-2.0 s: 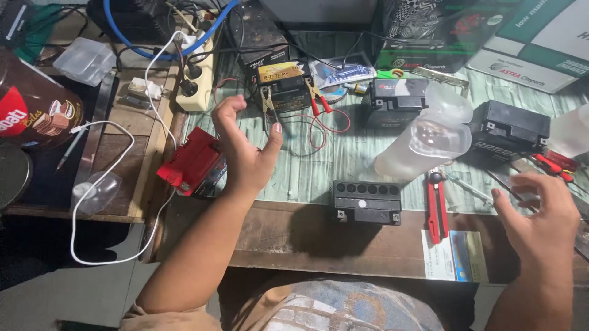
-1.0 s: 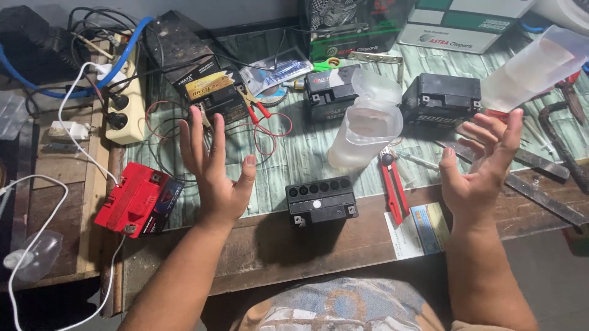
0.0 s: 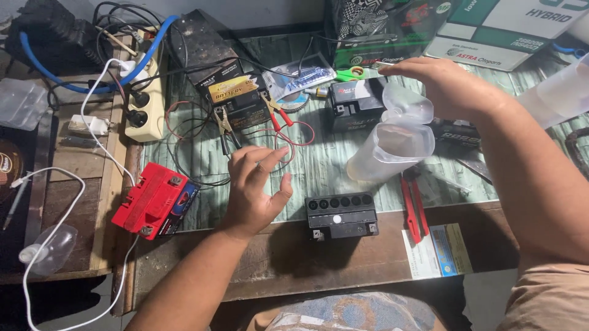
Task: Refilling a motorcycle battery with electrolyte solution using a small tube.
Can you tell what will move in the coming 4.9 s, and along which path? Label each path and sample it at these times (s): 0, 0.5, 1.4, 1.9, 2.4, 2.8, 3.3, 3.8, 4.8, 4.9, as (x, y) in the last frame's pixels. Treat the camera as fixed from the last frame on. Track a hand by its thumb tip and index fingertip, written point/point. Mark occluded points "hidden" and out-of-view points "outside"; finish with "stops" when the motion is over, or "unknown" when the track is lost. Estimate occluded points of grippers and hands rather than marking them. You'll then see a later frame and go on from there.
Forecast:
small clear syringe: (451, 182) (451, 182) (449, 183) (548, 157) (488, 116) (457, 111) (439, 101) stops
left hand: (287, 173)/(285, 151) (290, 179)/(289, 171) (289, 178)/(291, 178) (313, 173)/(315, 172) (448, 126)/(450, 102) (440, 132)/(441, 104) (428, 124)/(436, 91) (421, 127)/(426, 107) (422, 124)/(428, 111) (424, 125)/(429, 113)
right hand: (432, 101)/(382, 72) (447, 117)/(454, 115) (462, 192)/(459, 183) (555, 164)/(585, 159) (480, 115)/(526, 95) (433, 118)/(457, 98) (420, 101)/(430, 96) (424, 94)/(433, 101) (423, 85)/(436, 96) (427, 82)/(437, 97)

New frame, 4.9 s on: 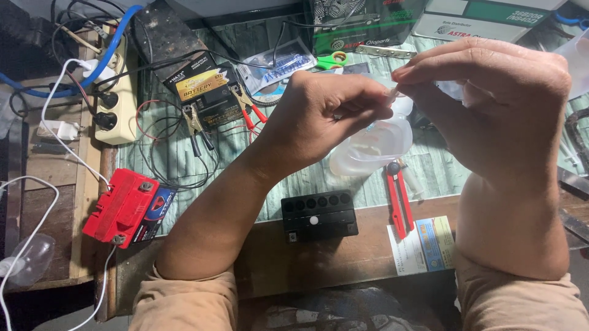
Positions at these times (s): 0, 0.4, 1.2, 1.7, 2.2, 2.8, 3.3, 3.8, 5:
small clear syringe: (391, 96) (394, 96) (396, 100) (397, 103) (402, 104) (398, 96) (419, 93) (389, 171) (289, 195)
left hand: (390, 119)/(395, 105) (392, 119)/(395, 103) (394, 123)/(395, 110) (395, 126)/(393, 114) (396, 129)/(390, 119) (393, 123)/(390, 109) (405, 119)/(410, 89) (362, 193)/(360, 168) (292, 206)/(288, 194)
right hand: (393, 69)/(403, 87) (396, 69)/(408, 81) (408, 58)/(427, 66) (422, 60)/(447, 59) (442, 48)/(473, 59) (421, 76)/(450, 29) (420, 97)/(507, 23) (371, 179)/(438, 155) (290, 200)/(300, 167)

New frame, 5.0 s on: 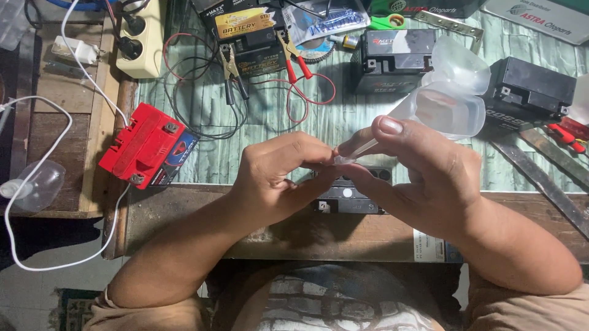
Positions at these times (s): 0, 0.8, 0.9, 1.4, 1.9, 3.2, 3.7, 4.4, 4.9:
small clear syringe: (344, 159) (339, 156) (338, 155) (336, 155) (335, 154) (340, 159) (518, 105) outside outside
left hand: (338, 173)/(339, 159) (334, 169)/(336, 159) (335, 169)/(334, 160) (334, 168)/(335, 160) (335, 166)/(333, 158) (339, 173)/(337, 151) (291, 131)/(298, 134) (296, 141)/(302, 149) (300, 141)/(304, 155)
right hand: (342, 165)/(384, 125) (337, 164)/(364, 127) (335, 164)/(362, 127) (339, 163)/(352, 136) (341, 162)/(341, 142) (345, 165)/(349, 149) (525, 110)/(569, 84) outside outside

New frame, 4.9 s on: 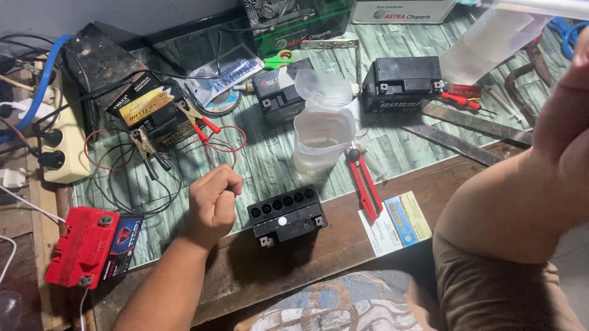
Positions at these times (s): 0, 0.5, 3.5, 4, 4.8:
small clear syringe: (529, 5) (413, 155) (350, 263) (368, 224) (391, 173)
left hand: (229, 188)/(238, 198) (225, 186)/(230, 190) outside/(300, 288) outside outside/(90, 310)
right hand: outside/(569, 60) (420, 171)/(430, 184) (349, 257)/(342, 256) unknown

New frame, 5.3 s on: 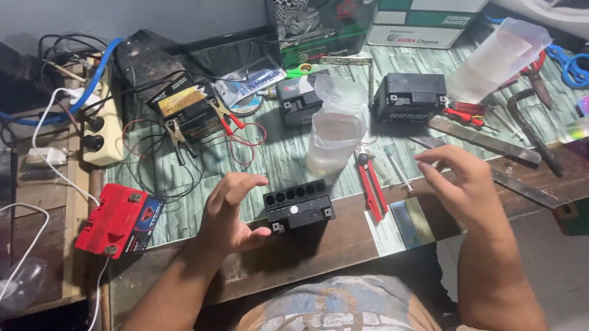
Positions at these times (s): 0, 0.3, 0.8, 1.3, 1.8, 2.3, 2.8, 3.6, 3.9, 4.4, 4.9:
black Rossi motorcycle battery: (410, 101) (410, 101) (410, 101) (410, 101) (409, 98) (409, 66) (366, 59) (351, 68) (346, 72) (346, 83) (351, 89)
left hand: (270, 235)/(258, 184) (267, 244)/(260, 168) (230, 245)/(231, 160) (235, 251)/(235, 167) (234, 243)/(236, 164) (235, 228)/(232, 163) (235, 214)/(232, 165) (238, 207)/(237, 161) (238, 205)/(236, 160) (240, 198)/(240, 160) (241, 196)/(250, 167)
right hand: (422, 166)/(417, 159) (404, 184)/(392, 171) (427, 138)/(414, 138) (425, 93)/(398, 70) (415, 118)/(405, 83) (409, 89)/(399, 43) (367, 78)/(361, 32) (361, 89)/(344, 46) (353, 98)/(338, 60) (353, 111)/(340, 82) (333, 49)/(313, 52)

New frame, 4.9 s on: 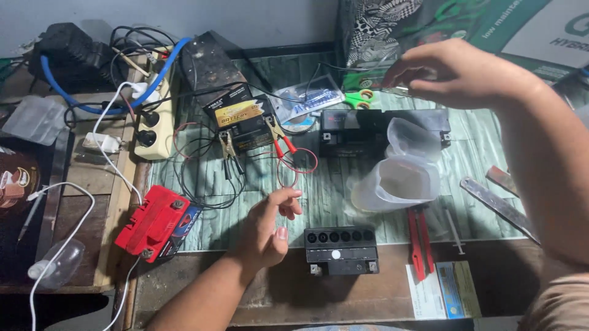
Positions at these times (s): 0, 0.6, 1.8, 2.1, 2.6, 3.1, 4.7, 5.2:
clear plastic packet with blue lettering: (306, 98) (303, 99) (317, 90) (367, 43) (561, 99) outside hidden (459, 217)
left hand: (286, 227)/(299, 196) (287, 230)/(301, 203) (286, 231)/(304, 202) (286, 230)/(303, 200) (282, 228)/(297, 196) (275, 220)/(287, 190) (277, 221)/(292, 190) (281, 222)/(294, 211)
right hand: (413, 87)/(388, 85) (324, 101)/(324, 96) (370, 94)/(343, 92) (406, 66)/(416, 54) outside outside unknown

